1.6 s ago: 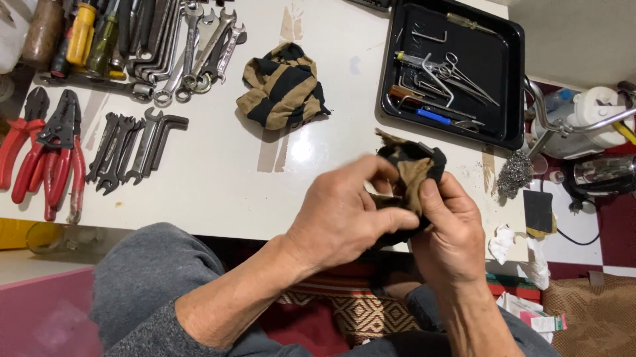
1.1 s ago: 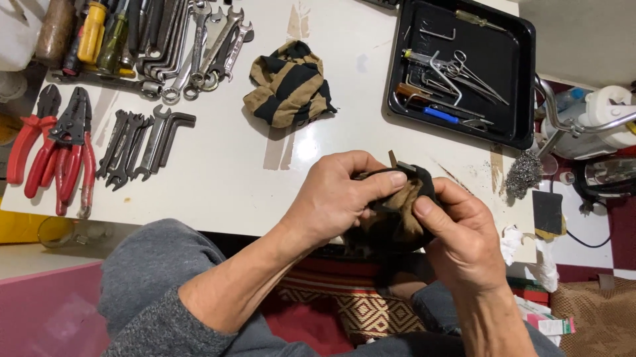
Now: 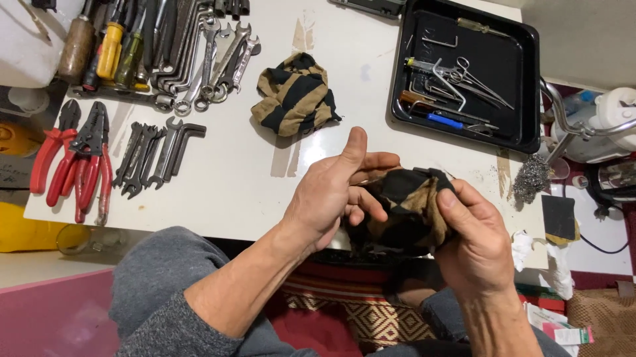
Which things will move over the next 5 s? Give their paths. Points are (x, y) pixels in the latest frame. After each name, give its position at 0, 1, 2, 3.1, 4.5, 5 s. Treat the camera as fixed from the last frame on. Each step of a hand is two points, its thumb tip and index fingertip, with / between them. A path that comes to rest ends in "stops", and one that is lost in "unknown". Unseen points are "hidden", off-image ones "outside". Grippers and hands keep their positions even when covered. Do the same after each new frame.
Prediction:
black and tan striped rag: (402, 210) (420, 210) (390, 224) (393, 226) (389, 240) (392, 240)
left hand: (354, 129)/(392, 166) (423, 189)/(415, 235) (381, 187)/(381, 160) (375, 189)/(374, 186) (386, 200)/(397, 197) (385, 196)/(395, 195)
right hand: (447, 193)/(427, 187) (427, 179)/(416, 186) (401, 206)/(394, 204) (397, 204)/(395, 210) (400, 201)/(397, 225) (403, 207)/(401, 224)

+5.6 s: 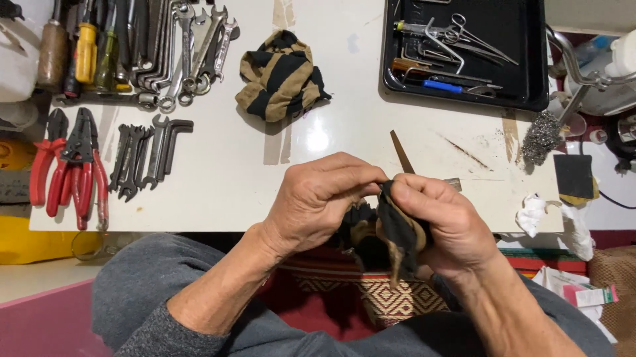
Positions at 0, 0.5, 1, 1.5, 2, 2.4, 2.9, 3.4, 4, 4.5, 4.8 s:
black and tan striped rag: (390, 230) (373, 220) (373, 237) (375, 241) (378, 234) (378, 223) (387, 214) (409, 193) (411, 191) (406, 193) (426, 178)
dark L-shaped hex key: (375, 181) (372, 183) (368, 189) (373, 192) (388, 192) (365, 190) (370, 187) (396, 188) (401, 182) (390, 190) (395, 182)
left hand: (376, 184)/(390, 174) (372, 174)/(373, 183) (366, 182)/(368, 192) (369, 188)/(372, 193) (374, 191)/(386, 185) (355, 168)/(361, 175) (351, 179)/(353, 184) (375, 205)/(384, 208) (392, 198)/(400, 202) (385, 201)/(392, 208) (385, 201)/(389, 210)
right hand: (398, 185)/(398, 209) (377, 209)/(367, 202) (365, 201)/(378, 224) (370, 205)/(386, 227) (383, 205)/(390, 213) (399, 208)/(389, 206) (407, 195)/(397, 190) (442, 157)/(425, 149) (421, 150)/(412, 164) (407, 163)/(403, 162) (454, 134)/(433, 134)

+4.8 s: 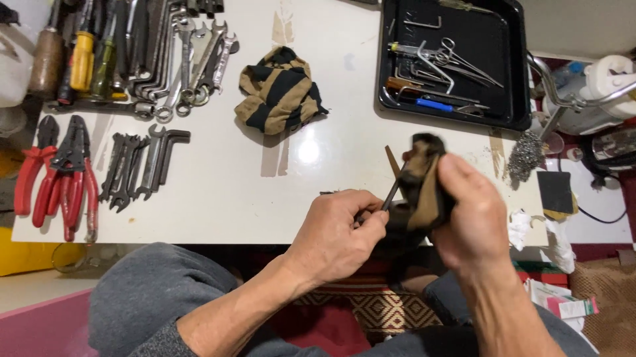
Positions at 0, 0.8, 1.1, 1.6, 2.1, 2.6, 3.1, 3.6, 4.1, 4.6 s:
black and tan striped rag: (419, 193) (407, 206) (410, 202) (396, 212) (410, 202) (384, 209) (396, 218) (400, 226) (391, 234) (389, 240)
dark L-shaped hex key: (391, 196) (387, 198) (394, 198) (385, 206) (394, 190) (387, 194) (379, 198) (384, 205) (377, 210) (371, 214)
left hand: (381, 215)/(384, 224) (381, 206)/(379, 217) (389, 210)/(387, 222) (380, 211)/(380, 224) (378, 210)/(392, 194) (379, 204)/(399, 200) (362, 195)/(389, 193) (374, 191)/(391, 214) (378, 191)/(369, 228) (363, 196)/(368, 226)
right hand: (446, 152)/(427, 152) (414, 180)/(419, 161) (416, 170)/(417, 155) (393, 195)/(392, 183) (432, 171)/(429, 155) (386, 196)/(387, 184) (400, 189)/(398, 179) (406, 207)/(399, 204) (401, 218)/(397, 231) (388, 218)/(388, 239)

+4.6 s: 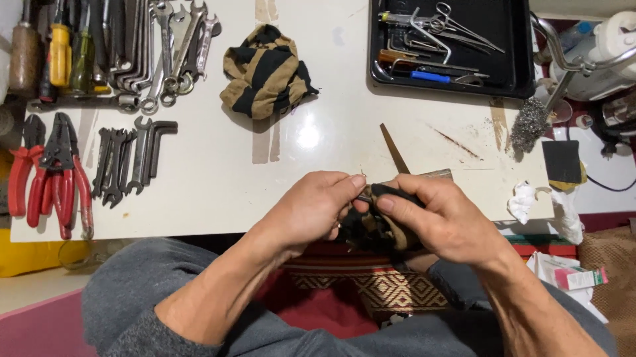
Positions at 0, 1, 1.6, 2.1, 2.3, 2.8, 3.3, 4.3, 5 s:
black and tan striped rag: (383, 223) (411, 206) (386, 213) (375, 194) (385, 186) (386, 188) (381, 164) (395, 165) (366, 188)
dark L-shaped hex key: (364, 197) (361, 177) (364, 180) (359, 170) (369, 172) (370, 173) (352, 155) hidden hidden
left hand: (355, 179)/(362, 210) (338, 165)/(346, 191) (352, 179)/(339, 200) (343, 159)/(365, 183) (349, 164)/(369, 189) (349, 164)/(363, 194) (332, 151)/(356, 167) (360, 170)/(361, 197) (346, 164)/(358, 171)
right hand: (381, 200)/(382, 222) (469, 142)/(449, 153) (394, 169)/(384, 181) (379, 164)/(378, 153) (402, 150)/(398, 147) (397, 151)/(404, 151) (395, 164)/(410, 115) (437, 130)/(440, 99) (368, 168)/(375, 139)

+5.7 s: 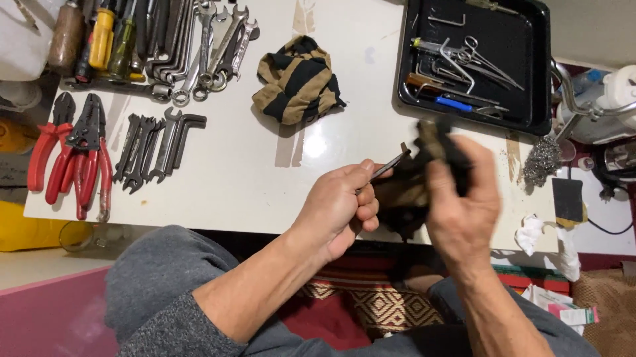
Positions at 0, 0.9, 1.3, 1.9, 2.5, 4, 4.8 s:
black and tan striped rag: (415, 183) (411, 180) (418, 189) (436, 179) (426, 188) (407, 203) (407, 232)
dark L-shaped hex key: (380, 172) (386, 192) (392, 183) (408, 175) (402, 181) (390, 189) (394, 180)
left hand: (369, 161)/(385, 171) (392, 209)/(396, 186) (394, 202)/(392, 183) (393, 209)/(395, 187) (392, 191)/(398, 184) (374, 192)/(375, 191) (377, 175)/(386, 171)
right hand: (429, 163)/(444, 140) (394, 172)/(406, 154) (415, 181)/(432, 158) (455, 147)/(468, 130) (438, 164)/(449, 146) (411, 169)/(417, 166) (422, 181)/(412, 173)

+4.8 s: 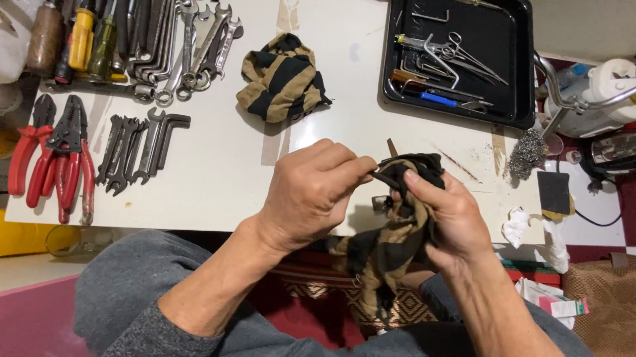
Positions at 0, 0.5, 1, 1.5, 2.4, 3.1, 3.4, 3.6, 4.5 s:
black and tan striped rag: (397, 228) (394, 205) (405, 158) (413, 166) (421, 185) (427, 150) (470, 138) (433, 137) (415, 165)
dark L-shaped hex key: (383, 177) (360, 155) hidden hidden (371, 153) (374, 161) (370, 173) (369, 192) hidden
left hand: (364, 172)/(372, 167) (377, 164)/(387, 160) (370, 172)/(382, 187) (391, 193)/(390, 218) (365, 167)/(382, 172) (388, 157)/(367, 206) (365, 142)/(385, 185) (379, 156)/(382, 187) (386, 166)/(381, 188)
right hand: (410, 177)/(401, 170) (403, 178)/(399, 161) (406, 170)/(417, 135) (412, 165)/(418, 146) (463, 151)/(432, 144) (422, 150)/(423, 134) (485, 137)/(476, 114) (433, 164)/(437, 127) (409, 173)/(400, 166)

